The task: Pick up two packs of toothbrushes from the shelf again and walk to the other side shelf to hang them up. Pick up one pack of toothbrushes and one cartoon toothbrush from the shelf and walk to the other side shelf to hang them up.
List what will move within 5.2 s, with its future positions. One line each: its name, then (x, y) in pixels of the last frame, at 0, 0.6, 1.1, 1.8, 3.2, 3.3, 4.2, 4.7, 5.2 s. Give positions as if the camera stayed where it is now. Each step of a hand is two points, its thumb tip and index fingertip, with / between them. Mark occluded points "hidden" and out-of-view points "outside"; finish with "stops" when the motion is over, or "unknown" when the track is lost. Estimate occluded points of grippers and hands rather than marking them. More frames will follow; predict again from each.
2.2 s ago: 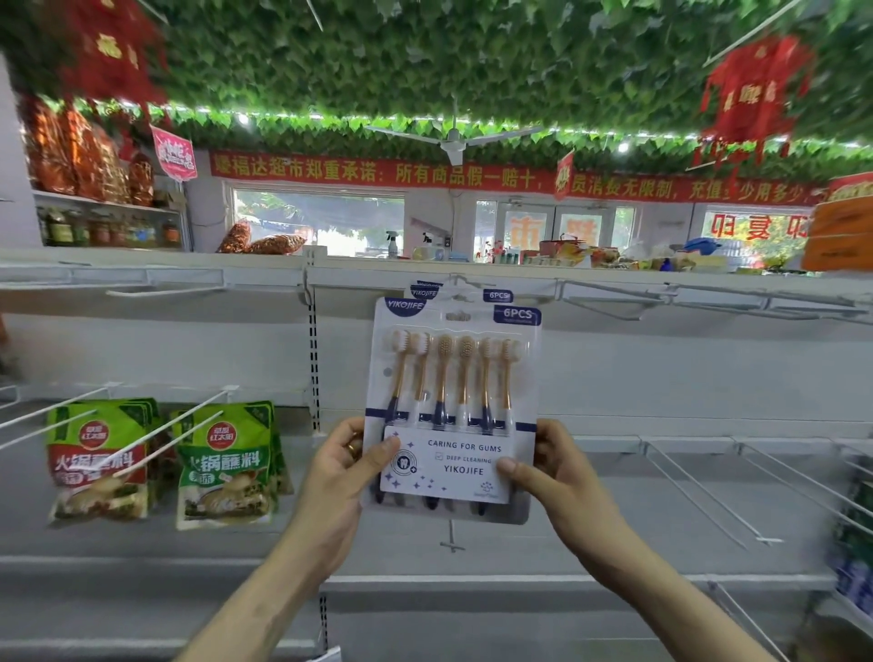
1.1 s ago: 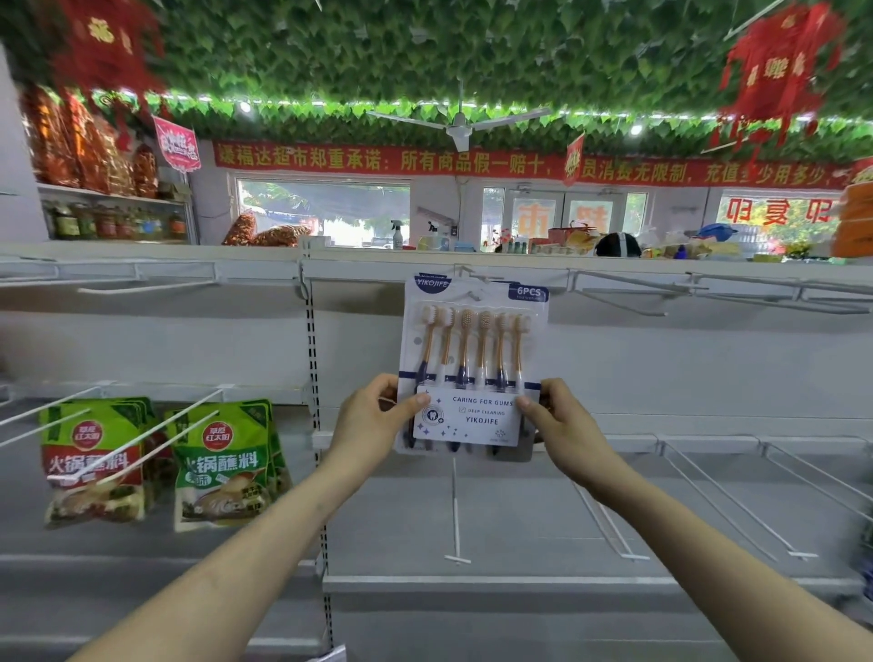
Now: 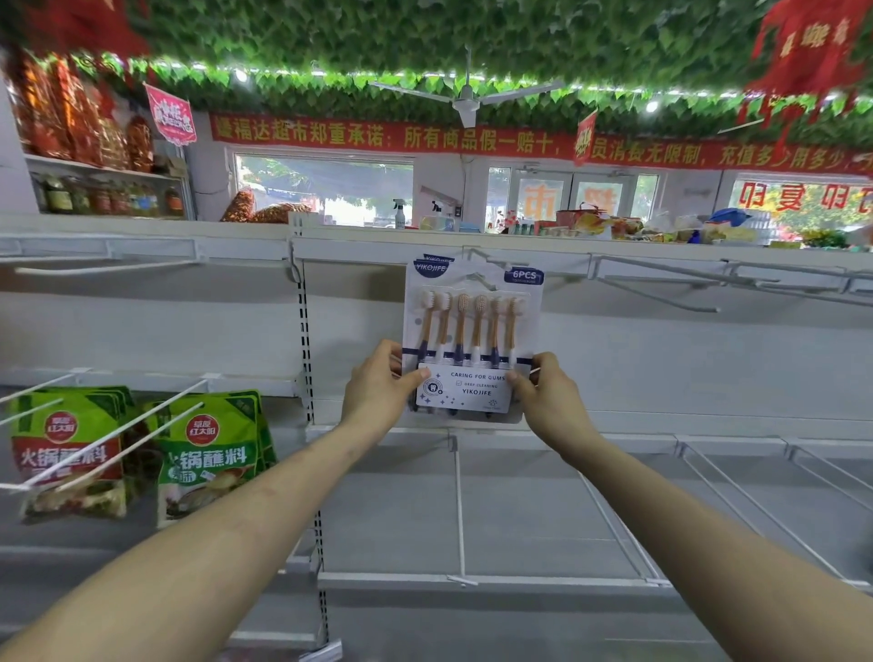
white six-piece toothbrush pack: (471, 341) (468, 343) (490, 364) hidden hidden hidden hidden hidden hidden
left hand: (427, 367)/(407, 358) (426, 390)/(402, 375) outside/(826, 569) unknown
right hand: (514, 367)/(522, 365) (544, 405)/(565, 393) outside unknown

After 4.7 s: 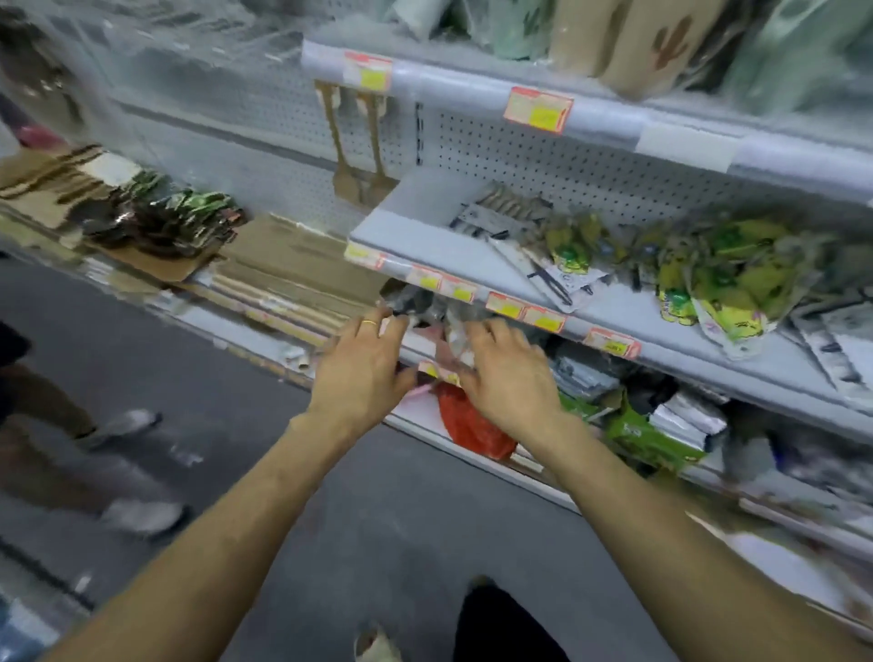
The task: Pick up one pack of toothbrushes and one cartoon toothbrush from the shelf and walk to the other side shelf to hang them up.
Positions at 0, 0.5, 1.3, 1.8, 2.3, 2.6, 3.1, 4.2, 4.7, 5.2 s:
white six-piece toothbrush pack: (543, 270) (543, 270) (543, 270) (540, 272) (511, 263) (504, 263) (475, 252) outside outside hidden
green cartoon toothbrush pack: (566, 247) (566, 247) (566, 247) (558, 241) (548, 275) (539, 274) (544, 276) outside outside hidden
left hand: (412, 372)/(400, 327) (477, 281)/(476, 247) (522, 267)/(518, 253) (526, 270)/(526, 250) (484, 247)/(494, 228) (493, 254)/(495, 235) (447, 241)/(449, 198) outside outside unknown
right hand: (461, 369)/(469, 329) (552, 297)/(569, 268) (594, 261)/(602, 260) (561, 250)/(575, 247) (537, 267)/(567, 261) (539, 267)/(553, 255) (541, 280)/(564, 262) outside outside unknown

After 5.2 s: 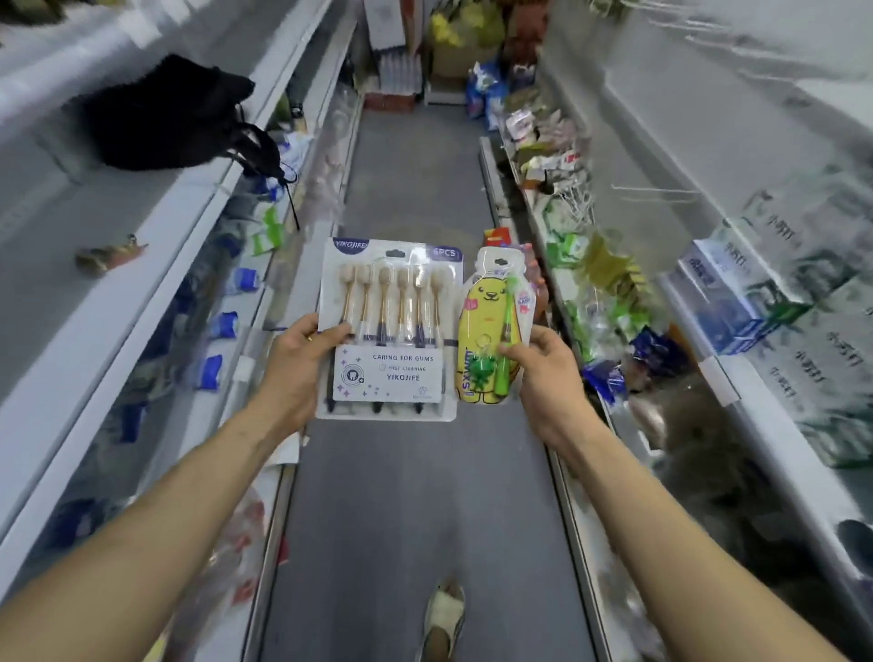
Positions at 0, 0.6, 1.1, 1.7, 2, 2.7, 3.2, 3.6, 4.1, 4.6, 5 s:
white six-piece toothbrush pack: (390, 330) (392, 132) (411, 48) outside outside outside outside outside outside outside outside
green cartoon toothbrush pack: (494, 328) (459, 137) (465, 54) outside outside outside outside outside outside outside outside
left hand: (346, 331)/(349, 326) (363, 132)/(365, 129) (389, 44)/(390, 49) outside outside outside outside outside outside outside outside
right hand: (500, 353)/(507, 336) (465, 155)/(471, 149) (469, 69)/(475, 67) (483, 9)/(489, 6) outside outside outside outside outside outside outside

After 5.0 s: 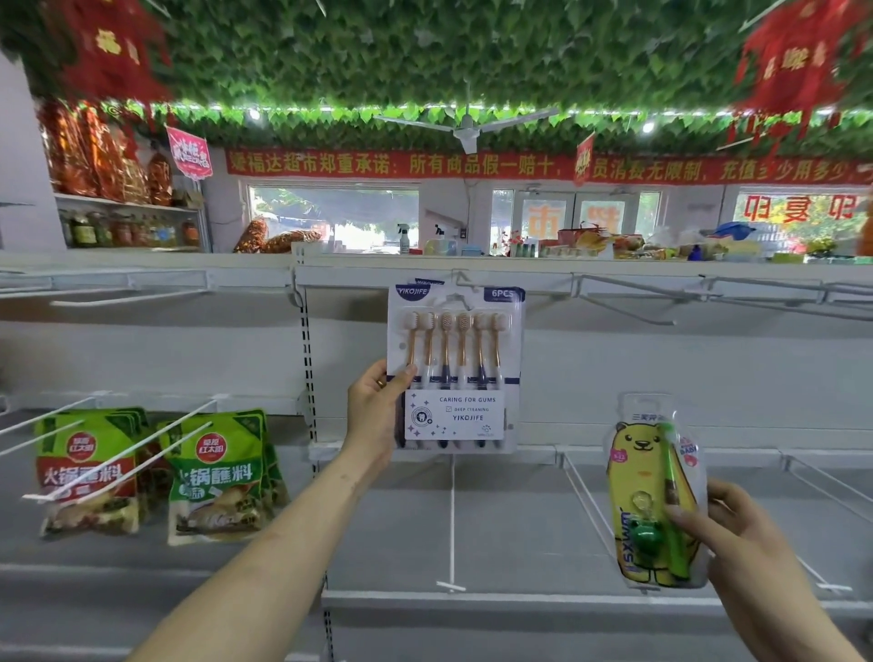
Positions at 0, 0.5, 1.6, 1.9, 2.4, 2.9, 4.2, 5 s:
green cartoon toothbrush pack: (656, 491) (647, 486) (644, 502) (660, 499) (815, 508) (778, 442) (625, 379) (595, 362)
left hand: (414, 372)/(412, 368) (417, 369)/(415, 367) (383, 405)/(368, 383) (438, 434)/(440, 415) (752, 520)/(749, 490) (721, 473)/(728, 454) (585, 395)/(594, 393) (563, 368)/(564, 371)
right hand: (657, 509)/(669, 480) (654, 501)/(663, 478) (658, 525)/(663, 494) (674, 520)/(681, 492) (828, 529)/(822, 498) (801, 456)/(788, 441) (644, 395)/(645, 392) (614, 378)/(605, 377)

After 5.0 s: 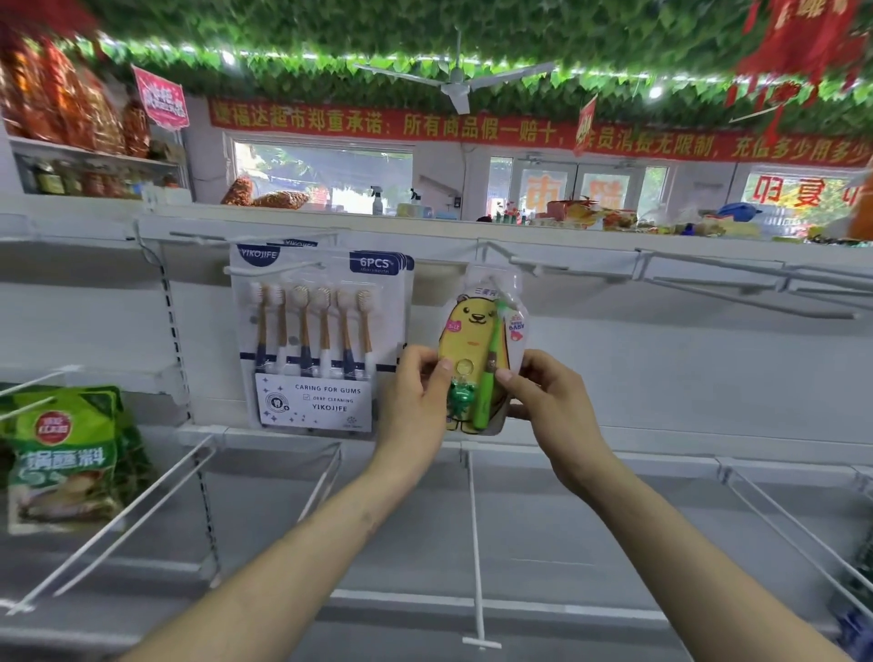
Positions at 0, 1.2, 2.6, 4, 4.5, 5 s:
green cartoon toothbrush pack: (480, 351) (474, 328) hidden hidden hidden hidden
left hand: (444, 356)/(446, 360) (553, 471)/(532, 421) unknown
right hand: (506, 372)/(496, 370) (575, 454)/(576, 416) unknown

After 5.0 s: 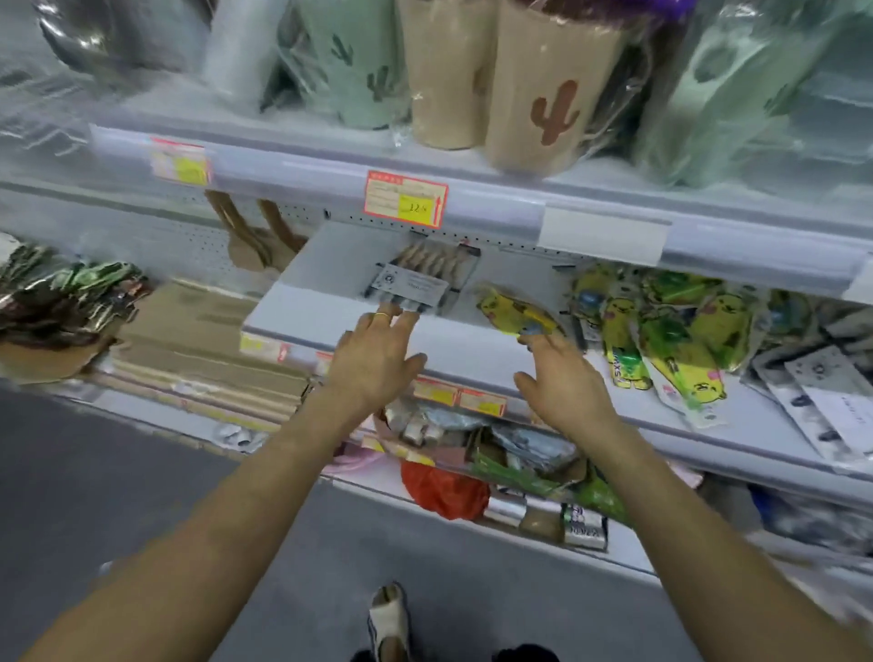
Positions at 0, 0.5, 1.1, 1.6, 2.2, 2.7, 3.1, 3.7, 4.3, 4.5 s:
white six-piece toothbrush pack: (421, 277) (422, 275) (423, 281) (421, 285) (433, 284) (465, 304) (758, 431) outside outside outside
yellow cartoon toothbrush pack: (516, 313) (505, 311) (505, 310) (511, 334) (530, 327) (606, 369) outside outside hidden hidden
left hand: (419, 356)/(408, 318) (392, 287)/(363, 274) (401, 293)/(366, 272) (403, 300)/(389, 288) (417, 292)/(397, 276) (429, 320)/(424, 263) (736, 432)/(713, 389) outside outside outside
right hand: (519, 373)/(525, 339) (525, 337)/(541, 317) (522, 319)/(538, 310) (503, 333)/(539, 312) (531, 327)/(539, 318) (627, 391)/(630, 372) outside outside unknown

